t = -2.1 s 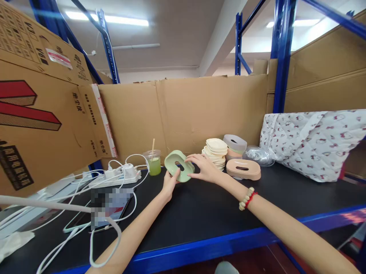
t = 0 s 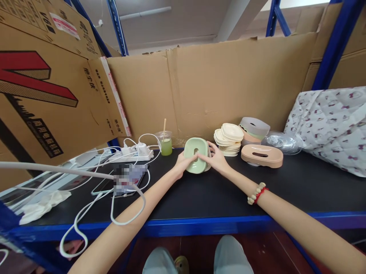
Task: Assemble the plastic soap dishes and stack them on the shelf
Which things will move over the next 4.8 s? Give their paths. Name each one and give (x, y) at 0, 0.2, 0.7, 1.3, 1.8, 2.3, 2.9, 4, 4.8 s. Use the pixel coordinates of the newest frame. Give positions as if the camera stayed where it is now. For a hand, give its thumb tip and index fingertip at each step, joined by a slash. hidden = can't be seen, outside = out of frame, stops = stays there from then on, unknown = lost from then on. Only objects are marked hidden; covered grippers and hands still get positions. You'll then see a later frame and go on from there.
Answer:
green slotted soap dish: (196, 155) (199, 154) (201, 156) (203, 159) (203, 159) (203, 163) (196, 159) (198, 162) (195, 152)
clear plastic lid: hidden hidden hidden hidden hidden hidden hidden (280, 136) (193, 145)
left hand: (200, 155)/(194, 151) (197, 146)/(197, 149) (199, 147)/(197, 148) (202, 149)/(199, 146) (201, 148)/(199, 145) (200, 143)/(201, 149) (188, 152)/(192, 150) (192, 152)/(196, 152) (181, 143)/(190, 144)
right hand: (196, 154)/(205, 142) (200, 152)/(204, 142) (201, 149)/(202, 143) (202, 149)/(203, 140) (198, 151)/(202, 140) (201, 144)/(198, 146) (264, 127)/(261, 124) (280, 147)/(278, 130) (190, 155)/(194, 140)

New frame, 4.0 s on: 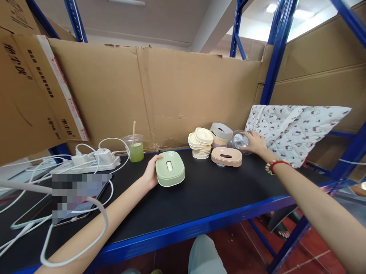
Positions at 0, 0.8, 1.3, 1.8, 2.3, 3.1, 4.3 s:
green slotted soap dish: (170, 168) (168, 157) (167, 161) (166, 159) (169, 159) (169, 160) (168, 157)
clear plastic lid: (240, 140) (165, 150) (167, 154) (169, 151) (170, 152) (169, 157) (168, 155)
left hand: (164, 158)/(169, 157) (152, 149)/(163, 149) (153, 149)/(164, 150) (149, 149)/(161, 152) (155, 152)/(160, 153) (161, 147)/(163, 148) (173, 157)/(162, 149)
right hand: (240, 149)/(239, 135) (162, 161)/(167, 145) (164, 165)/(169, 149) (165, 159)/(169, 148) (166, 157)/(172, 148) (165, 155)/(171, 149) (169, 153)/(169, 147)

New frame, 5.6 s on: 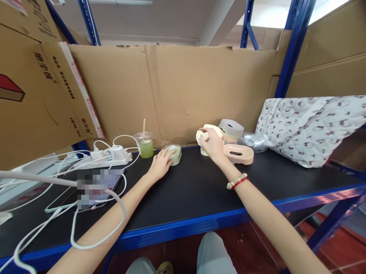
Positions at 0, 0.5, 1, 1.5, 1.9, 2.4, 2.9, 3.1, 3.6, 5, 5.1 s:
green slotted soap dish: (173, 155) (173, 152) (173, 153) (171, 154) (162, 153) stops
clear plastic lid: (172, 149) (171, 148) (172, 149) (170, 149) (162, 149) stops
lavender slotted soap dish: (232, 127) (232, 127) (232, 126) (228, 115) (185, 151) (183, 159) (185, 160) (187, 152) (178, 157) (181, 154) (182, 154)
left hand: (169, 160)/(174, 151) (172, 162)/(171, 151) (173, 161)/(174, 152) (174, 164)/(176, 152) (169, 159)/(168, 151) (175, 159)/(172, 155) (179, 153)/(179, 162) (181, 153)/(176, 156) (170, 155)/(173, 157) (179, 152)/(178, 150) (180, 152)/(178, 151)
right hand: (202, 136)/(199, 131) (258, 134)/(259, 132) (233, 136)/(231, 131) (229, 128)/(228, 126) (193, 156)/(191, 155) (189, 163)/(190, 161) (188, 172)/(190, 166) (184, 167)/(191, 163) (206, 143)/(202, 137) (182, 155)/(190, 143) (182, 155)/(189, 144)

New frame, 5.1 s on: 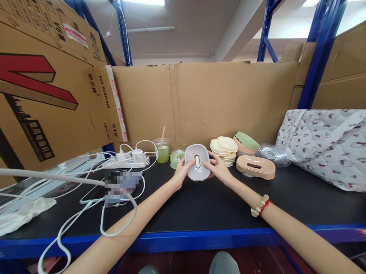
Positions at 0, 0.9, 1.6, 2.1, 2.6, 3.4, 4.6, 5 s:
lavender slotted soap dish: (198, 162) (196, 168) (202, 177) (202, 175) (203, 177) (201, 165) (201, 162) (201, 161)
clear plastic lid: hidden hidden hidden (269, 150) (244, 152) (200, 155) (201, 157) (201, 160)
left hand: (196, 160)/(194, 158) (191, 160)/(194, 160) (196, 170)/(194, 169) (194, 167)/(197, 168) (195, 167)/(199, 169) (201, 166)/(200, 159) (193, 157)/(196, 157) (196, 156)/(193, 155)
right hand: (198, 163)/(204, 152) (209, 157)/(208, 156) (260, 156)/(265, 152) (259, 156)/(260, 156) unknown

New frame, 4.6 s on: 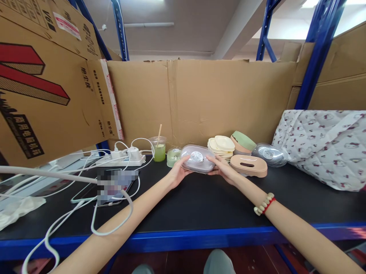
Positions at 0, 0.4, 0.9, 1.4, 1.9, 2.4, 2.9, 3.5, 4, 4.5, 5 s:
green slotted soap dish: (244, 140) (244, 140) (244, 140) (244, 140) (244, 140) (244, 140) (244, 140) (247, 138) (187, 152) (188, 156) (189, 158)
left hand: (190, 156)/(192, 156) (193, 154)/(189, 154) (195, 158)/(190, 151) (180, 150)/(183, 150) (180, 165)/(183, 159) (184, 166)/(184, 158) (184, 164)/(186, 159) (192, 167)/(196, 165) (189, 151)/(189, 152) (181, 153)/(187, 153) (183, 154)/(190, 154)
right hand: (203, 157)/(203, 155) (204, 159)/(204, 148) (207, 160)/(206, 144) (209, 154)/(204, 155) (202, 164)/(203, 158) (200, 172)/(201, 159) (229, 149)/(224, 142) (248, 147)/(244, 140) (202, 164)/(192, 163) (229, 153)/(222, 147) (231, 149)/(223, 148)

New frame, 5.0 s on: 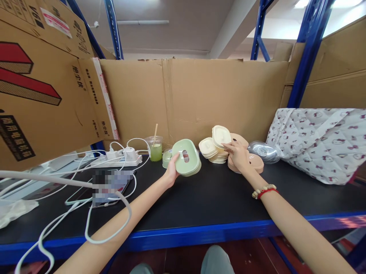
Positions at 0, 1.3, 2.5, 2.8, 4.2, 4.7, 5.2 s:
green slotted soap dish: (186, 157) (187, 162) (184, 162) (186, 164) (187, 165) (184, 159) (187, 157)
small bunch of cream bases: (208, 148) (208, 148) (204, 138) (218, 140) (221, 144) stops
clear plastic lid: hidden hidden hidden hidden (260, 148) (260, 144) (238, 125)
right hand: (226, 148)/(219, 146) (195, 158)/(193, 158) (205, 139)/(210, 134) (217, 138)/(223, 134) (259, 161)/(259, 147) (256, 143)/(257, 138) (245, 121)/(247, 116)

